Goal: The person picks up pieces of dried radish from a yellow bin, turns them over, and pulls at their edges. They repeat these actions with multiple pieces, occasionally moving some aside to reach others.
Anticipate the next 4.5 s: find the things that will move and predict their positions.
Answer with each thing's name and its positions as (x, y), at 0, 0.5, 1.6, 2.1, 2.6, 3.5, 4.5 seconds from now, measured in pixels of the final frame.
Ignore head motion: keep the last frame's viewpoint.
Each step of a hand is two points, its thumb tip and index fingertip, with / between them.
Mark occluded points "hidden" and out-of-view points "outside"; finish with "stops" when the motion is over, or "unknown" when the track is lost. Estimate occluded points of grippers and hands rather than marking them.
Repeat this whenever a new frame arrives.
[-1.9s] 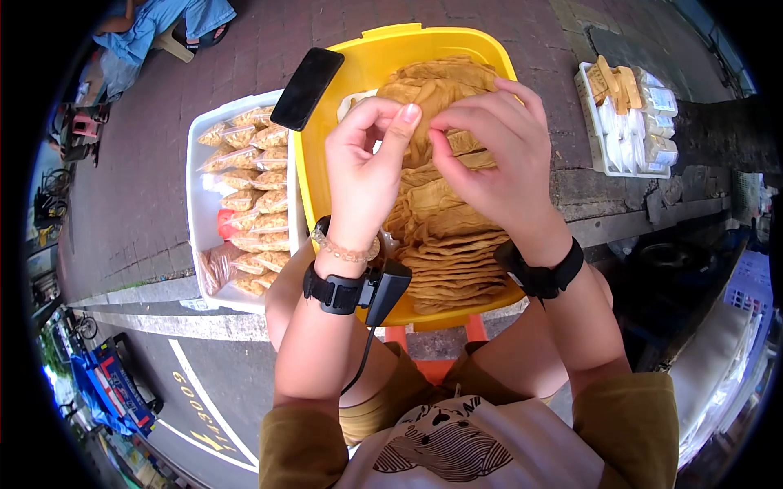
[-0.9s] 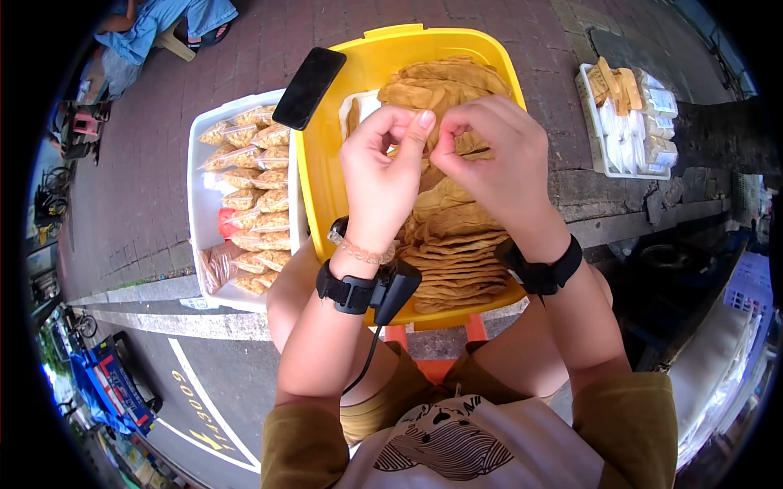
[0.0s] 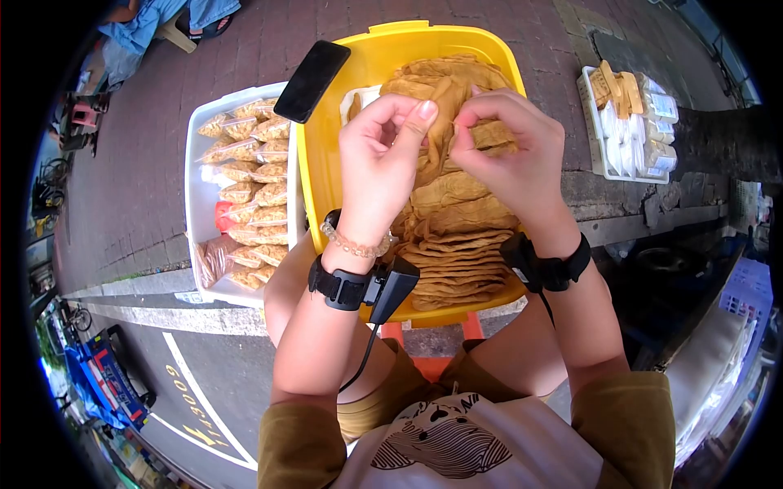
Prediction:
left hand: (435, 105)/(433, 113) (422, 98)/(422, 105) (437, 109)/(425, 110) (430, 105)/(422, 108) (423, 101)/(418, 103) (432, 96)/(421, 99) (429, 121)/(405, 122)
right hand: (460, 128)/(468, 118) (453, 123)/(454, 111) (460, 124)/(467, 113) (479, 111)/(484, 101) (550, 70)/(537, 63) (449, 106)/(449, 91) (450, 112)/(454, 90)

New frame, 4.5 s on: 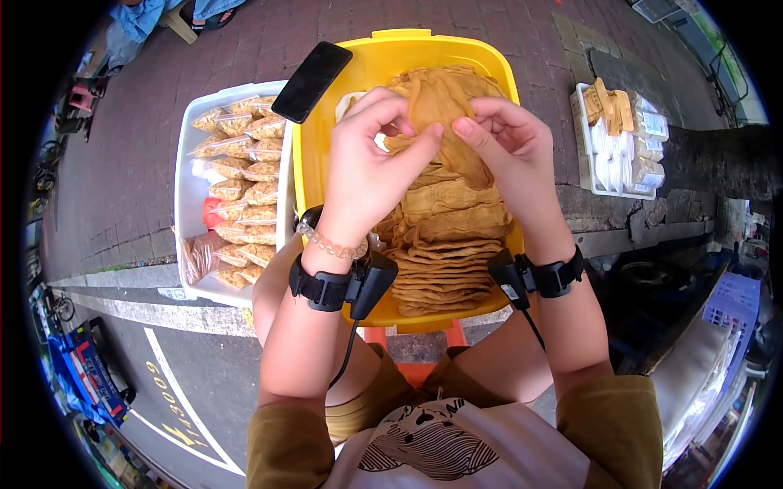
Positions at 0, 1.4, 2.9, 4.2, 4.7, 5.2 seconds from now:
flat golden-brown dried radish slice: (444, 120) (452, 106) (463, 118) (459, 118) (467, 117) (462, 126)
left hand: (432, 130)/(409, 129) (439, 119)/(432, 121) (444, 140)/(439, 138) (441, 127)/(437, 125) (442, 136)/(437, 133) (441, 123)/(438, 128)
right hand: (454, 122)/(459, 101) (472, 136)/(467, 115) (468, 144)/(473, 135) (473, 137)/(482, 121) (472, 143)/(474, 135) (521, 107)/(523, 109)

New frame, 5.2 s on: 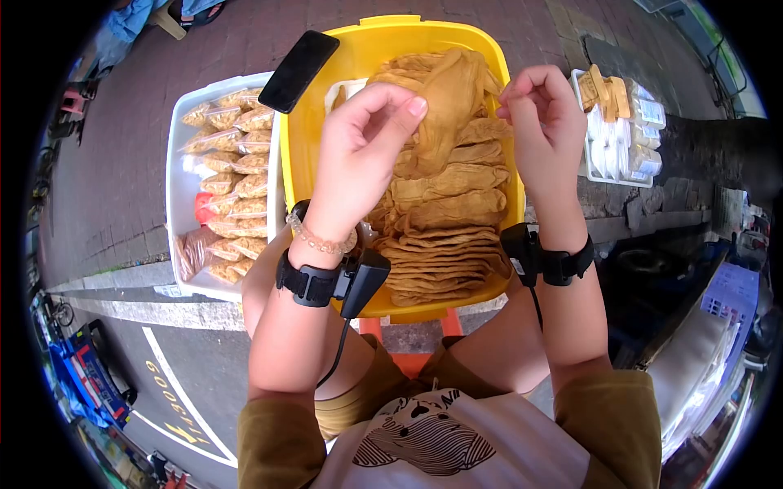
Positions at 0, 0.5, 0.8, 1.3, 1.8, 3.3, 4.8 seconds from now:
flat golden-brown dried radish slice: (447, 108) (414, 96) (426, 84) (441, 97) (415, 81) (400, 84) (358, 106)
left hand: (424, 105)/(422, 110) (376, 71)/(393, 73) (419, 79)/(414, 68) (413, 98)/(418, 78) (392, 93)/(395, 72) (361, 73)/(366, 58) (266, 60)/(389, 20)
right hand: (511, 88)/(513, 90) (514, 67)/(513, 47) (438, 87)/(440, 72) (466, 86)/(461, 65) (451, 129)/(437, 105) (432, 114)/(436, 94) (426, 161)/(403, 137)

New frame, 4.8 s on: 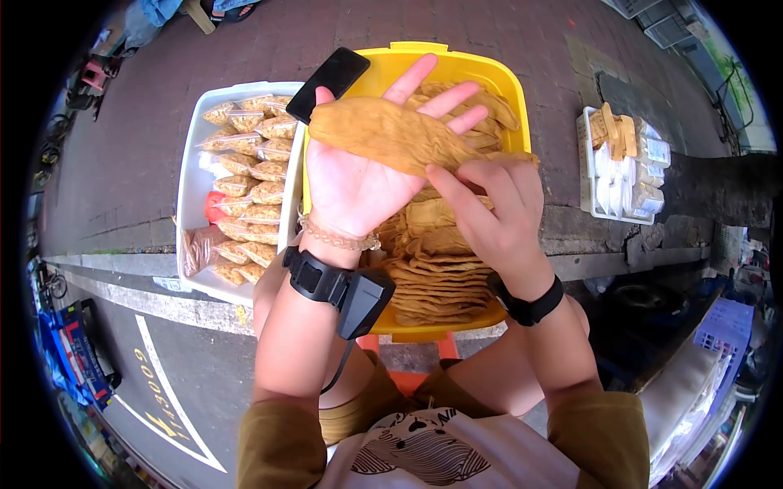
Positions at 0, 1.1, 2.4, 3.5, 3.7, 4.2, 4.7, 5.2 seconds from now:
flat golden-brown dried radish slice: (404, 137) (474, 159) (457, 164) stops
long wrinkled dried radish slice: (480, 100) (480, 100) (480, 100) (480, 100) (480, 100) (480, 100) (461, 109) (465, 131)
left hand: (321, 78)/(435, 57) (433, 153)/(429, 138) (370, 164)/(366, 149) (344, 149)/(331, 136) (340, 145)/(326, 132) (340, 149)/(331, 131) (379, 145)/(363, 132) (400, 89)/(417, 71)
right hand: (453, 193)/(438, 170) (526, 149)/(517, 143) (451, 148)/(446, 145) (570, 148)/(579, 150) (570, 171)/(593, 144) (495, 115)/(498, 89) (461, 116)/(457, 118) (443, 224)/(434, 173)

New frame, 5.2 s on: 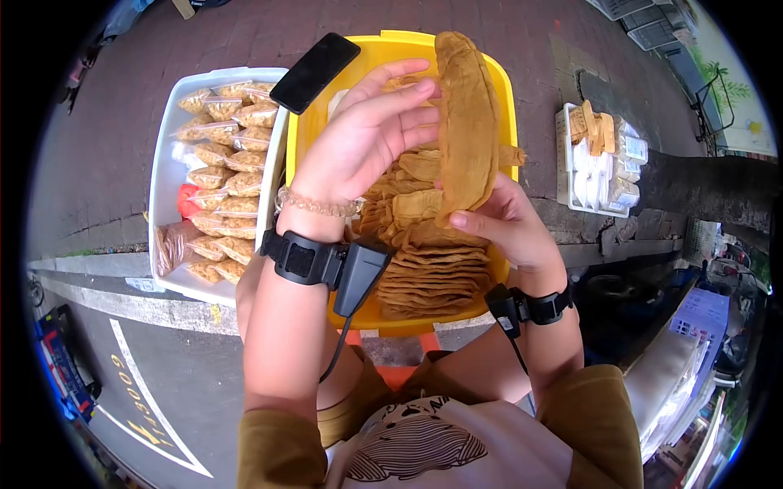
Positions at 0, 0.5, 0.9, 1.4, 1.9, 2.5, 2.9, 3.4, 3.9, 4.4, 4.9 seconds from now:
long wrinkled dried radish slice: (469, 125) (467, 81) (493, 98) (478, 100) (475, 101) (464, 105) (456, 95) (466, 102) (464, 110) (472, 112) (474, 122)
left hand: (421, 77)/(432, 61) (444, 111)/(421, 63) (459, 111)/(446, 89) (455, 117)/(453, 119) (459, 121)/(454, 122) (451, 118)/(447, 120) (433, 103)/(432, 108) (454, 131)/(446, 132) (421, 99)/(435, 107) (420, 103)/(434, 111) (433, 108)/(443, 116)
right hand: (453, 219)/(443, 166) (456, 150)/(461, 107) (486, 130)/(488, 109) (482, 147)/(493, 115) (479, 146)/(486, 138) (472, 140)/(477, 135) (468, 136)/(475, 120) (480, 146)/(487, 140) (576, 151)/(584, 145) (479, 158)/(483, 142) (483, 150)/(497, 145)

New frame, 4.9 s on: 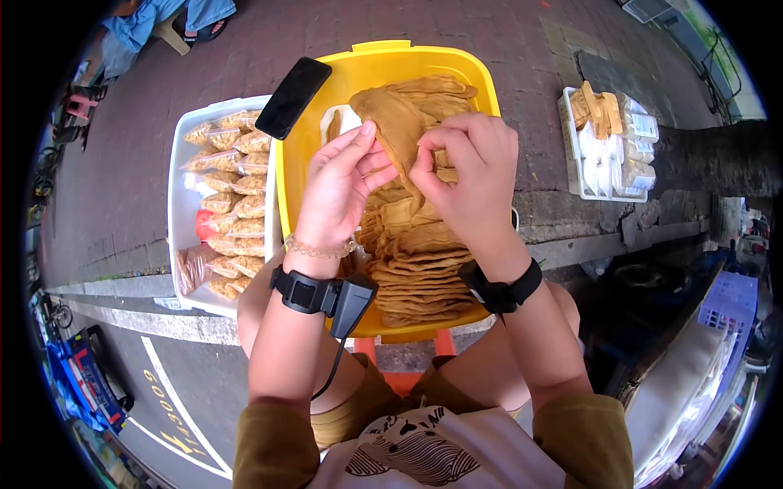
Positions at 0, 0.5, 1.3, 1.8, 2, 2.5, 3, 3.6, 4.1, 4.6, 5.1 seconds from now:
long wrinkled dried radish slice: (394, 127) (388, 123) (401, 123) (439, 108) (440, 109) (380, 105) (356, 119) (351, 114) (354, 101) (363, 104) (365, 107)
left hand: (366, 120)/(383, 125) (365, 126)/(380, 132) (381, 130)/(393, 134) (422, 167)/(420, 157) (419, 164)/(413, 152) (396, 135)/(402, 115) (300, 93)/(328, 91) (279, 97)/(307, 90) (332, 100)/(346, 121) (344, 103)/(354, 124) (357, 111)/(363, 131)
right hand: (425, 152)/(433, 144) (418, 167)/(419, 158) (560, 124)/(581, 97) (442, 146)/(438, 118) (443, 140)/(437, 115) (421, 153)/(407, 106) (435, 160)/(415, 134) (458, 133)/(437, 105) (416, 155)/(420, 136) (421, 146)/(425, 137) (515, 111)/(518, 107)

